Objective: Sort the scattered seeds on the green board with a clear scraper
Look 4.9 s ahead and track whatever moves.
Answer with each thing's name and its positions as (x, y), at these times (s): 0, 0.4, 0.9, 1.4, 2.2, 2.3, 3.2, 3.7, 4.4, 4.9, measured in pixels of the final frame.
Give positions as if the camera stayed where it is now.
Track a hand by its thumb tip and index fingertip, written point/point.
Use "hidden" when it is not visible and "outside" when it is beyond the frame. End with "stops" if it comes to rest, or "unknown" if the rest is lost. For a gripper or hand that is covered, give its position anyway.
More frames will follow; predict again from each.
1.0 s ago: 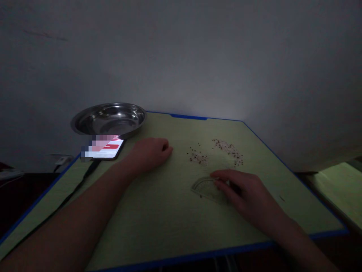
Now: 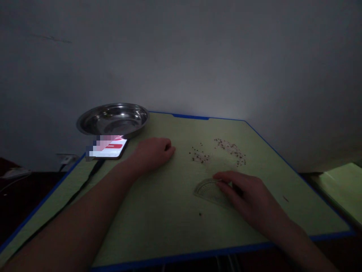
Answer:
clear plastic protractor scraper: (210, 190) (211, 233) (204, 212) (205, 171) (232, 142) (225, 142) (233, 138) (195, 143) (195, 157) (202, 158)
pile of mixed red and white seeds: (222, 152) (222, 152) (222, 152) (222, 152) (219, 151) (217, 152) (213, 161) (210, 159) (201, 165) (208, 164)
right hand: (218, 185)/(211, 182) (217, 218)/(207, 218) (218, 205)/(203, 197) (215, 169)/(204, 161) (237, 140)/(233, 139) (228, 141)/(224, 140) (234, 132)/(233, 133) (199, 138)/(196, 137) (203, 150)/(199, 150) (209, 153)/(201, 152)

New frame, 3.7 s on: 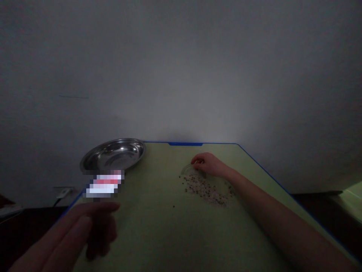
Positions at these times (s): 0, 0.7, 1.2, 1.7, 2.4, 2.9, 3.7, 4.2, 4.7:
clear plastic protractor scraper: (192, 172) (189, 191) (197, 190) (200, 162) (165, 188) (186, 209) outside (232, 265) outside
pile of mixed red and white seeds: (206, 190) (194, 200) (203, 196) (208, 196) (197, 196) (200, 197) (206, 200) stops
right hand: (195, 167)/(192, 166) (196, 183)/(192, 183) (203, 184)/(197, 183) (203, 158)/(203, 160) (165, 179)/(162, 179) (183, 199)/(182, 200) outside (233, 248)/(232, 256) (229, 257)/(226, 264)

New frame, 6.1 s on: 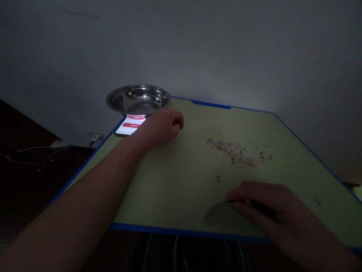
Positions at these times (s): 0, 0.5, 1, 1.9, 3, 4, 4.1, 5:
clear plastic protractor scraper: (225, 214) (234, 176) (233, 186) (231, 180) (230, 185) (238, 192) (241, 176) (234, 172)
left hand: (175, 127)/(181, 130) (174, 123)/(176, 120) (175, 125)/(173, 125) (176, 128)/(174, 128) stops
right hand: (229, 206)/(223, 212) (243, 168)/(236, 170) (243, 175)/(234, 178) (239, 172)/(231, 173) (237, 177)/(231, 180) (245, 180)/(239, 184) (250, 171)/(244, 173) (243, 165)/(236, 165)

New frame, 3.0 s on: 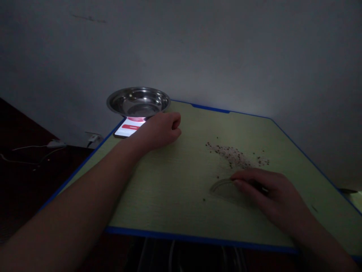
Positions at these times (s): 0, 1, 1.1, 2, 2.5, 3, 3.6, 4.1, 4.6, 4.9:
clear plastic protractor scraper: (228, 190) (236, 196) (239, 181) (232, 176) (239, 190) (245, 209) (262, 169) (289, 150) (276, 147) (276, 149)
left hand: (175, 131)/(173, 131) (175, 131)/(174, 132) (175, 131)/(173, 131) (175, 131)/(173, 131) (175, 131)/(174, 131) (175, 131)/(174, 131) (176, 130)/(173, 131) (183, 128)/(174, 133) stops
right hand: (235, 181)/(229, 184) (242, 185)/(237, 189) (248, 176)/(242, 177) (241, 169)/(234, 170) (247, 180)/(240, 184) (246, 196)/(245, 203) (276, 163)/(273, 173) (294, 142)/(295, 151) (280, 141)/(280, 147) (281, 143)/(283, 150)

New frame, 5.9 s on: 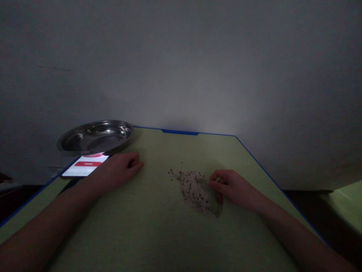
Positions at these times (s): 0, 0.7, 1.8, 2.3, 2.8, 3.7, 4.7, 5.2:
clear plastic protractor scraper: (209, 196) (171, 222) (169, 170) (191, 168) (163, 188) (193, 199) (186, 180) (175, 163)
pile of mixed red and white seeds: (195, 192) (181, 183) (191, 194) (196, 195) (197, 213) (195, 191) (184, 180) (188, 191)
right hand: (209, 184)/(210, 190) (177, 211)/(175, 216) (171, 160)/(170, 157) (194, 158)/(194, 158) (167, 178)/(164, 179) (196, 193)/(192, 197) (195, 177)/(195, 182) (180, 160)/(179, 163)

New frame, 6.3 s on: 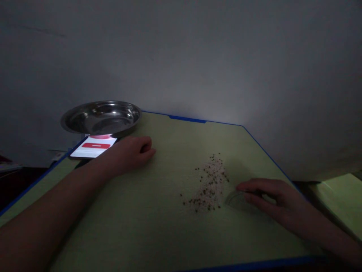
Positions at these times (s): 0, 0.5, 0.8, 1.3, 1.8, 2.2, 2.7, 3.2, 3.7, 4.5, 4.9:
clear plastic protractor scraper: (242, 201) (236, 204) (234, 216) (219, 252) (232, 207) (235, 203) (234, 218) (237, 232) (227, 246) (226, 235) (229, 226)
right hand: (244, 194)/(235, 193) (241, 198)/(231, 196) (240, 211)/(229, 209) (232, 249)/(214, 243) (240, 202)/(231, 196) (244, 201)/(235, 196) (245, 212)/(233, 207) (245, 226)/(231, 222) (240, 236)/(224, 233) (238, 234)/(218, 226) (243, 223)/(227, 214)

